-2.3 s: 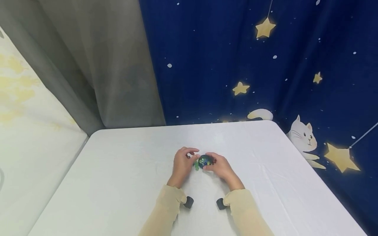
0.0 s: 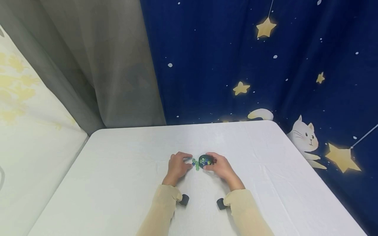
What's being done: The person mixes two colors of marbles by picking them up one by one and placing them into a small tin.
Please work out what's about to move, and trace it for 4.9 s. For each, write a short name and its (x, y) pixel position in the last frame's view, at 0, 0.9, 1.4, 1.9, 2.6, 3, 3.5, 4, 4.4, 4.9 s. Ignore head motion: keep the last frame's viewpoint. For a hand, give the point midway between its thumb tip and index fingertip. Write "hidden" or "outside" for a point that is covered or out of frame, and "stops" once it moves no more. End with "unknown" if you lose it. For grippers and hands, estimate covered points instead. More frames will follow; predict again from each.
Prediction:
blue glass marble: hidden (189, 155) (191, 154) (194, 150) (198, 151) (201, 152) (202, 152) hidden hidden hidden
left hand: (189, 161) (186, 156) (188, 155) (190, 151) (194, 152) (196, 153) (197, 152) (200, 154) (198, 154) (194, 158)

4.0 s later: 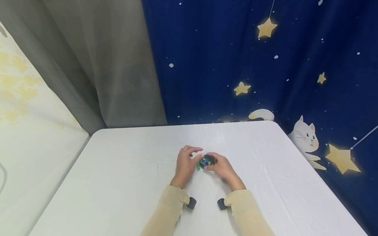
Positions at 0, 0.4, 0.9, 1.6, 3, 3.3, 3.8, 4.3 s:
left hand: (199, 153) (197, 153) (193, 156) (192, 162) (192, 166) (192, 166) (191, 165) (191, 162)

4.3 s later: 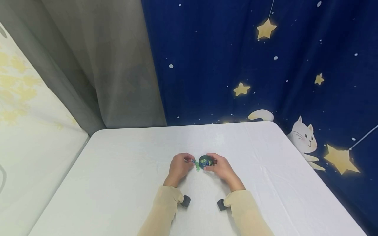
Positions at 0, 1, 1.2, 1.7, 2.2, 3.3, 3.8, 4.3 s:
blue glass marble: (193, 161) (195, 153) (196, 151) (200, 150) (202, 151) hidden hidden hidden
left hand: (190, 162) (192, 154) (193, 152) (196, 150) (199, 152) (194, 155) (192, 157) (191, 160)

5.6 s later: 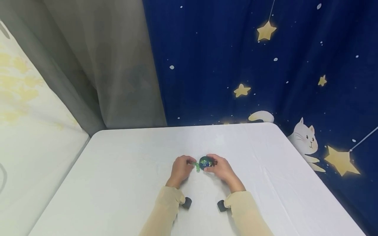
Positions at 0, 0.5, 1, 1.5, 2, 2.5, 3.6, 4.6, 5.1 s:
green glass marble: (195, 163) (194, 162) (195, 161) (194, 160) (196, 158) (198, 155) (202, 157) hidden hidden
left hand: (191, 165) (190, 163) (191, 162) (191, 160) (193, 158) (195, 155) (199, 154) (193, 158) (192, 162)

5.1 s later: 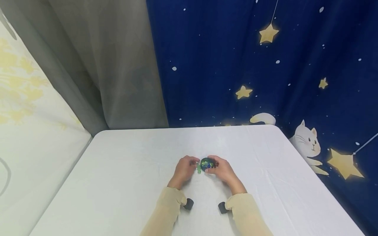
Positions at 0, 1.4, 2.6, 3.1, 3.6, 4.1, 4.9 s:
green glass marble: (198, 166) (198, 165) (197, 159) (199, 156) (201, 154) (203, 155) hidden
left hand: (194, 164) (194, 166) (194, 159) (195, 157) (197, 155) (199, 155) (196, 155)

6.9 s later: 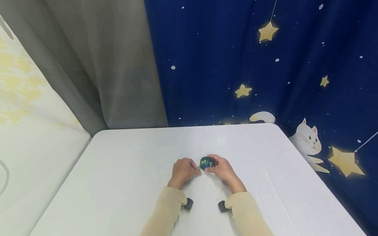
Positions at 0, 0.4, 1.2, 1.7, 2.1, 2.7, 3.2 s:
green glass marble: (199, 168) (199, 168) (197, 167) (196, 162) (198, 156) (202, 155) (204, 158)
left hand: (195, 172) (194, 172) (192, 167) (191, 162) (194, 157) (198, 155) (201, 156)

